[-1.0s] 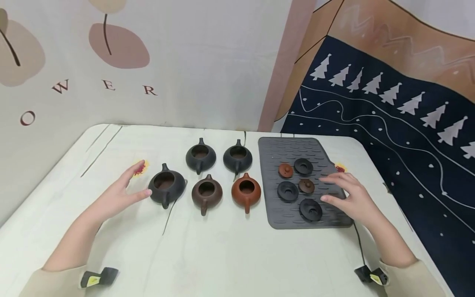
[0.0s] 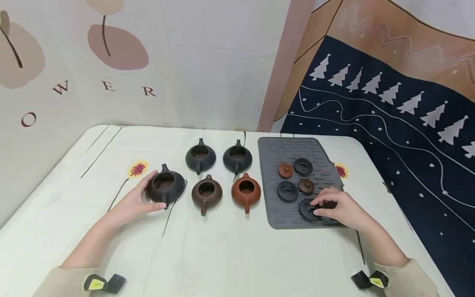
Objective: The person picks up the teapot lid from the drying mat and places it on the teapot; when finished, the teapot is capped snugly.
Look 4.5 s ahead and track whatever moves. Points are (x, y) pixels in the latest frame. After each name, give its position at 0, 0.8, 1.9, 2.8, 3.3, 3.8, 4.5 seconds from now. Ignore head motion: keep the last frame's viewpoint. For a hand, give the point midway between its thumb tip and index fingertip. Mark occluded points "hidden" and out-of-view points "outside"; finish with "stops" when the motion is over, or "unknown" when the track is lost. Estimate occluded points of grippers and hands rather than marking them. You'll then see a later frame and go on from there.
black teapot lid: (310, 210) (309, 206) (254, 182) (194, 177) (173, 178) (166, 176) (163, 179)
right hand: (306, 210) (303, 205) (248, 182) (188, 175) (166, 175) (158, 174) (154, 177)

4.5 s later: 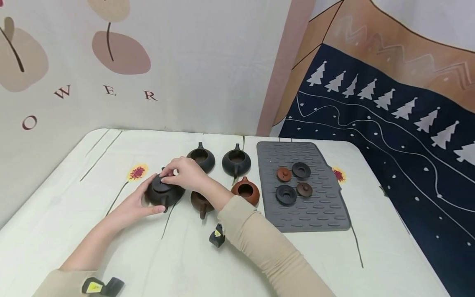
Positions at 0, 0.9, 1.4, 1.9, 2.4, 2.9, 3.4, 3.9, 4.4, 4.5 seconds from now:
left hand: (152, 190) (152, 190) (152, 191) (152, 190) (152, 184) (154, 182) (174, 191) (191, 197) (197, 199) (197, 198)
right hand: (154, 180) (158, 180) (173, 180) (201, 181) (235, 184) (270, 184) (294, 183) (303, 185) stops

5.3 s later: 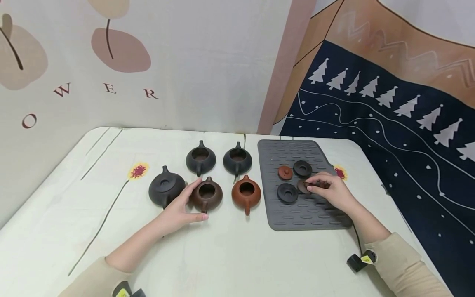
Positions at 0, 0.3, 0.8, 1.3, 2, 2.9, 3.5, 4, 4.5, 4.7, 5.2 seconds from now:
brown teapot lid: (305, 186) (303, 185) (293, 183) (277, 180) (244, 184) (210, 188) stops
right hand: (301, 186) (299, 184) (290, 182) (274, 180) (240, 183) (206, 187) (199, 187) (199, 189) (202, 186) (210, 183) (236, 177)

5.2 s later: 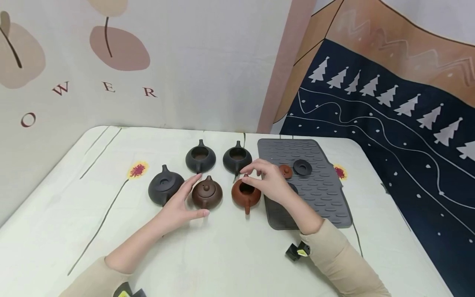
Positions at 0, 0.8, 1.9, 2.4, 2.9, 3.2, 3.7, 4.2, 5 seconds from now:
red clay teapot lid: (286, 171) (286, 171) (285, 172) (285, 172) (285, 172) (286, 172) (285, 170) (279, 171) (262, 178)
left hand: (199, 193) (215, 187) (242, 190) stops
right hand: (235, 176) (274, 165) (281, 168) (280, 171) (280, 170) (281, 170) (280, 168) (273, 170) (257, 177)

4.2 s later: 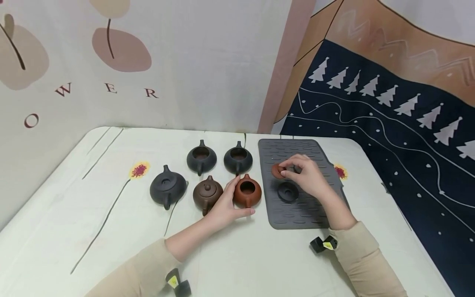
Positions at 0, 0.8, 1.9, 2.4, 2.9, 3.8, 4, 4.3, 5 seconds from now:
red clay teapot lid: (280, 171) (262, 177) (249, 186) stops
right hand: (274, 170) (258, 177) (244, 184) (242, 185) (242, 185) (275, 161) (284, 158) (291, 157) (300, 161)

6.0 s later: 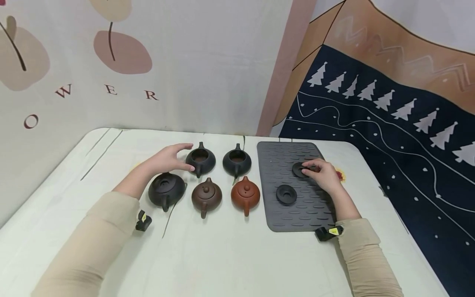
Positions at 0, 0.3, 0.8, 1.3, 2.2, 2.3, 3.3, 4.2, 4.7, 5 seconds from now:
black teapot lid: (301, 170) (301, 170) (300, 170) (293, 163) (261, 154) (257, 154) (214, 151) (202, 154) stops
right hand: (297, 168) (297, 168) (296, 168) (289, 161) (255, 152) (252, 152) (207, 148) (194, 150) stops

